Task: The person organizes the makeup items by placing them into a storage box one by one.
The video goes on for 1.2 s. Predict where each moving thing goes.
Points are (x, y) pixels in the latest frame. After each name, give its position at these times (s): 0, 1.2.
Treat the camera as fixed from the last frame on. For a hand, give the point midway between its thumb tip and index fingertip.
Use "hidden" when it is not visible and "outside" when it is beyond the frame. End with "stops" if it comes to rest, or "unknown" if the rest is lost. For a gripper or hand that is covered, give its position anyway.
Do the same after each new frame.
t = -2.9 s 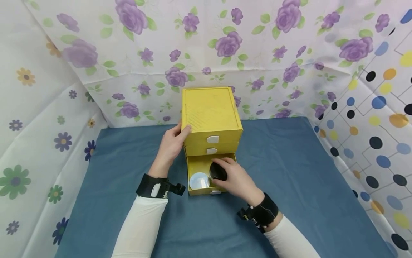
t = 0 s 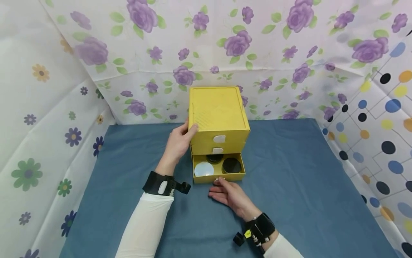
yellow storage box drawer: (219, 170) (216, 157)
right hand: (213, 179) (211, 160)

